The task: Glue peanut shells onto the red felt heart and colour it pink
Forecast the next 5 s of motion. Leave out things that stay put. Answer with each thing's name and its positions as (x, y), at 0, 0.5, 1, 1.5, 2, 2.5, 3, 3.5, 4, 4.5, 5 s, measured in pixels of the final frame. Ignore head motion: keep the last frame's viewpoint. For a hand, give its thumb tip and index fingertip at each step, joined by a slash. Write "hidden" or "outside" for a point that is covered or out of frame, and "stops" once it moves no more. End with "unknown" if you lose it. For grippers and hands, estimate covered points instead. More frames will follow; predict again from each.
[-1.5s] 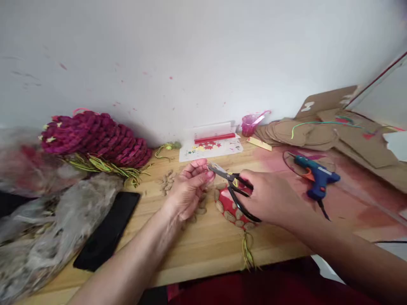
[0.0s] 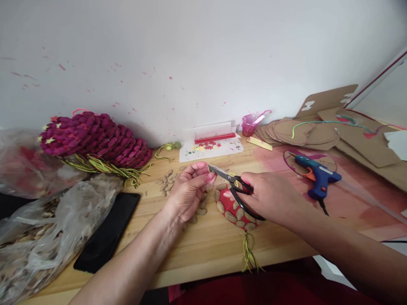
black-handled scissors: (235, 185) (238, 182) (240, 183) (241, 184) (239, 182) (238, 183) (238, 183) (239, 182) (240, 183) (239, 184) (249, 174)
right hand: (235, 187)/(250, 194) (240, 187)/(253, 190) (242, 188)/(254, 194) (243, 187)/(257, 192) (243, 185)/(254, 190) (240, 187)/(256, 192) (244, 185)/(256, 193) (241, 185)/(255, 192) (243, 188)/(255, 191) (241, 189)/(254, 192) (245, 179)/(261, 185)

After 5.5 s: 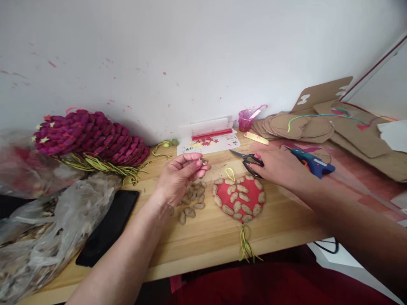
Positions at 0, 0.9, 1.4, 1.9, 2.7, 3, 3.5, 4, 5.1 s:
blue hot glue gun: (315, 164) (315, 164) (315, 164) (315, 164) (319, 164) (319, 164) (332, 170) (293, 152) (259, 142)
left hand: (204, 163)/(200, 157) (158, 170)/(164, 167) (157, 167)/(161, 165) (158, 167)/(161, 167) (165, 156)/(160, 160) (168, 157)/(164, 159) (171, 158)/(168, 158) (169, 160)/(166, 158) (181, 168)/(182, 168)

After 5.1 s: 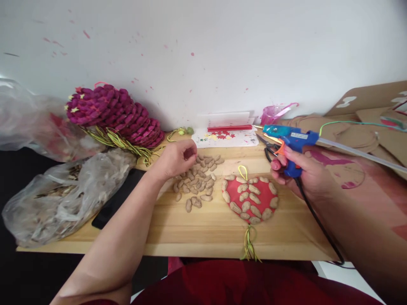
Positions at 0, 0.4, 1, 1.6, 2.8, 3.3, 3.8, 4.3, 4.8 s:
blue hot glue gun: (291, 141) (291, 142) (296, 141) (302, 141) (299, 141) (298, 140) (289, 144) (281, 149) (279, 150)
left hand: (193, 157)/(194, 157) (207, 160)/(212, 157) (215, 158)/(218, 151) (216, 155)/(218, 154) (236, 180)/(239, 181) (234, 183)/(238, 182) (228, 187)/(234, 181) (231, 183)/(236, 181) (231, 184)/(233, 180)
right hand: (284, 146)/(286, 162) (278, 149)/(283, 163) (280, 151)/(287, 163) (283, 150)/(289, 159) (282, 151)/(289, 159) (282, 151)/(289, 159) (273, 157)/(280, 161) (266, 163)/(275, 168) (266, 163)/(274, 168)

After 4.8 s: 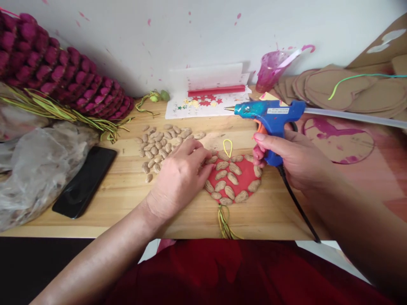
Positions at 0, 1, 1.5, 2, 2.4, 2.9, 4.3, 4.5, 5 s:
blue hot glue gun: (272, 116) (278, 111) (282, 108) (284, 107) (284, 109) (285, 109) (281, 108) (278, 111) (278, 113)
left hand: (209, 163)/(211, 157) (199, 147)/(201, 148) (202, 149)/(199, 156) (183, 135)/(194, 131) (195, 141)/(188, 156) (182, 133)/(191, 131) (188, 141)/(189, 153) (191, 144)/(197, 147) (192, 143)/(197, 149)
right hand: (252, 135)/(262, 143) (256, 128)/(267, 140) (262, 125)/(264, 137) (265, 129)/(256, 133) (266, 132)/(259, 133) (267, 131)/(259, 131) (263, 128)/(256, 133) (262, 129)/(256, 133) (260, 131)/(257, 135)

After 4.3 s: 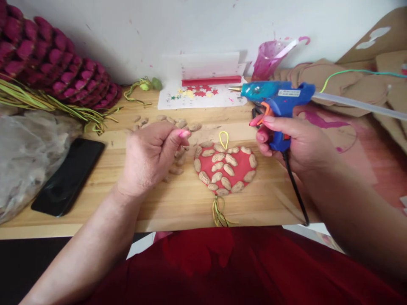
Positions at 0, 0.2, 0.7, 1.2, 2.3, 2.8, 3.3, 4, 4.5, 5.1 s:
blue hot glue gun: (279, 99) (276, 102) (275, 105) (269, 108) (266, 111) (267, 109) (275, 104) (295, 117) (281, 127) (283, 128)
peanut shell half: (209, 152) (209, 152) (209, 152) (209, 152) (214, 152) (214, 152) (211, 145) (204, 124) (202, 126) (202, 127)
left hand: (186, 132)/(186, 145) (189, 135)/(194, 139) (189, 134)/(194, 141) (201, 154)/(206, 142) (211, 153)/(215, 154) (210, 153)/(214, 153) (209, 148)/(208, 145) (203, 127)/(199, 129) (201, 128)/(198, 131) (202, 129)/(198, 132)
right hand: (260, 120)/(252, 125) (259, 121)/(252, 125) (257, 123)/(254, 127) (250, 127)/(253, 131) (245, 130)/(252, 134) (244, 129)/(249, 134) (252, 126)/(256, 126) (283, 129)/(265, 152) (267, 137)/(272, 156) (265, 141)/(268, 157)

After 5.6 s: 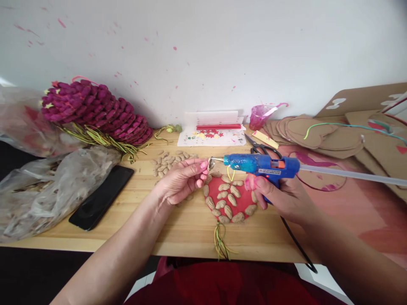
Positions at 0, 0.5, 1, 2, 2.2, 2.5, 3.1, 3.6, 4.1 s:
right hand: (253, 176)/(262, 191) (254, 176)/(262, 192) (253, 178)/(257, 190) (254, 177)/(258, 192) (253, 176)/(256, 190) (255, 175)/(259, 189) (253, 176)/(259, 190) (252, 176)/(252, 185) unknown

